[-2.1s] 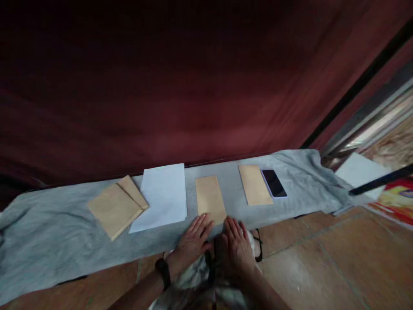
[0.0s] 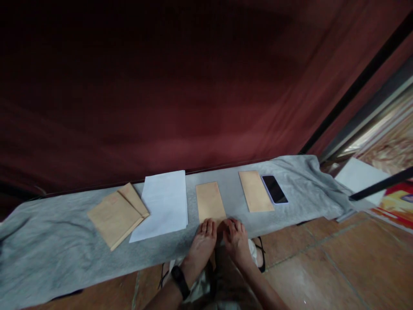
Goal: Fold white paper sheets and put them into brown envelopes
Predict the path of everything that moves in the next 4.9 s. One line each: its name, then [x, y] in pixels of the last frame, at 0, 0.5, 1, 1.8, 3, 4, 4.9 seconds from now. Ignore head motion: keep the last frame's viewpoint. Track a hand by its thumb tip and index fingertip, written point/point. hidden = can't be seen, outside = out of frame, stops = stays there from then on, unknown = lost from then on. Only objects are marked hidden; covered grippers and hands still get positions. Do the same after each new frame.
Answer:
brown envelope: [211, 205] [213, 204] [224, 203] [255, 191] stops
white paper sheet: [162, 205] [162, 205] [162, 205] [162, 205] [162, 204] [204, 213] [214, 206]
left hand: [206, 237]/[216, 223] [209, 236]/[217, 223] [215, 233]/[218, 221] [202, 231]/[204, 220] [183, 230]/[183, 221] [227, 244]/[230, 239] [208, 237]/[205, 222]
right hand: [229, 232]/[224, 221] [229, 225]/[225, 232] [239, 217]/[238, 222] [265, 208]/[266, 211] [252, 221]/[250, 219] unknown

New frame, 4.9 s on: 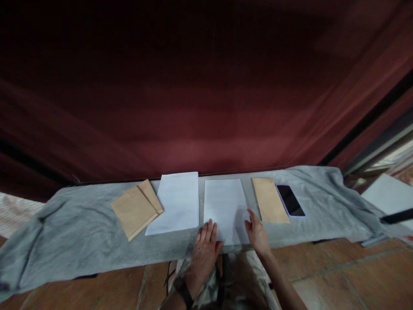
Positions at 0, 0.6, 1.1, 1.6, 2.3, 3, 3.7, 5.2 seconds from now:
left hand: [218, 241]/[216, 226] [223, 228]/[223, 212] [230, 214]/[228, 201] [222, 196]/[215, 187] [222, 198]/[217, 189] [226, 244]/[225, 226] [226, 239]/[224, 222] [221, 201]/[218, 192]
right hand: [247, 222]/[246, 211] [235, 227]/[232, 215] [234, 230]/[233, 215] [233, 229]/[233, 214] [232, 228]/[234, 214] [233, 229]/[233, 215] [235, 244]/[232, 229] [227, 204]/[226, 195]

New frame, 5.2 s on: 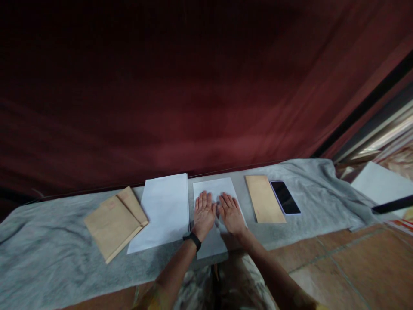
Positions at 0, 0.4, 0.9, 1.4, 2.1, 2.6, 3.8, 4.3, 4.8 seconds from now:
white paper sheet: [218, 214] [218, 214] [218, 214] [218, 214] [218, 231] [224, 240] [222, 219] [221, 240] [219, 215]
left hand: [213, 205]/[210, 195] [212, 201]/[207, 190] [219, 224]/[219, 210] [205, 258]/[215, 241] [201, 273]/[211, 266] [197, 268]/[204, 249] [199, 236]/[202, 235] [195, 258]/[208, 248] [195, 224]/[197, 223]
right hand: [220, 208]/[219, 198] [221, 196]/[221, 187] [229, 229]/[228, 215] [236, 238]/[233, 223] [256, 254]/[245, 236] [251, 252]/[244, 241] [246, 233]/[241, 229] [251, 242]/[241, 239] [242, 222]/[239, 221]

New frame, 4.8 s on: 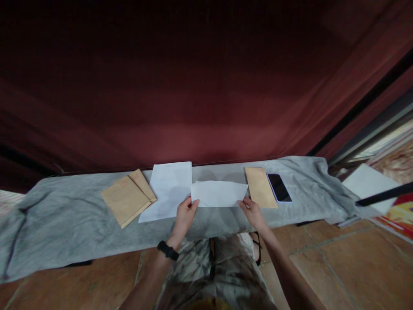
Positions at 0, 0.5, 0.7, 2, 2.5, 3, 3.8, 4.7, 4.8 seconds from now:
white paper sheet: [219, 195] [218, 213] [218, 220] [216, 200] stops
left hand: [198, 201]/[199, 202] [198, 225]/[204, 222] [196, 237]/[207, 230] [201, 205]/[203, 195] [214, 210]/[214, 197] [217, 199]/[213, 189] [218, 217]/[218, 204] [217, 216]/[218, 202] [215, 216]/[216, 202]
right hand: [239, 202]/[237, 203] [243, 224]/[237, 221] [246, 234]/[235, 228] [234, 199]/[235, 190] [218, 204]/[218, 194] [224, 204]/[226, 193] [216, 208]/[212, 200] [219, 211]/[220, 199] [221, 212]/[222, 200]

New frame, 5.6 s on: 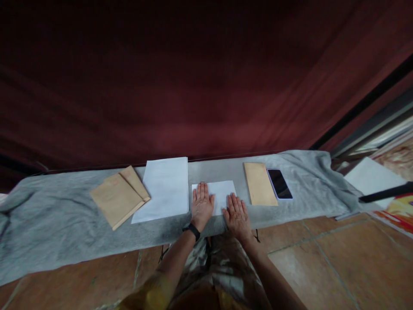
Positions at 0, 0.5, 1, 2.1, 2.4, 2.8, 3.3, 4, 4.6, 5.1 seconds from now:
left hand: [213, 196]/[207, 185] [208, 199]/[205, 187] [210, 198]/[205, 187] [221, 214]/[217, 200] [210, 216]/[203, 202] [206, 217]/[201, 203] [220, 208]/[215, 194] [207, 200]/[203, 188] [209, 200]/[204, 187] [221, 220]/[216, 204]
right hand: [226, 211]/[229, 197] [213, 196]/[213, 186] [227, 195]/[232, 184] [226, 209]/[229, 196] [226, 209]/[230, 196] [214, 214]/[215, 200] [226, 211]/[229, 198] [212, 197]/[212, 186] [233, 201]/[236, 191] [235, 203]/[235, 202]

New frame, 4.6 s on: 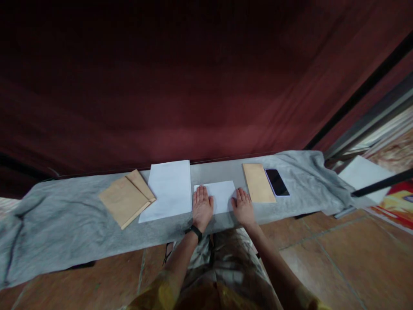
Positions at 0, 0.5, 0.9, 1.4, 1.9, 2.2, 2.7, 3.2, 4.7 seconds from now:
white paper sheet: [216, 197] [216, 200] [215, 199] [216, 187] [220, 201] stops
left hand: [211, 199]/[205, 187] [223, 218]/[218, 202] [229, 216]/[222, 201] [205, 194]/[210, 190] [221, 216]/[225, 219] [222, 215]/[220, 202] [217, 211]/[219, 198] [218, 203]/[214, 192] [213, 200]/[209, 188]
right hand: [234, 199]/[236, 190] [236, 201]/[235, 201] [231, 203]/[231, 204] [237, 201]/[235, 200] [234, 206]/[237, 205] [236, 205]/[237, 202] [218, 208]/[218, 196] [230, 207]/[234, 195] [229, 199]/[233, 188]

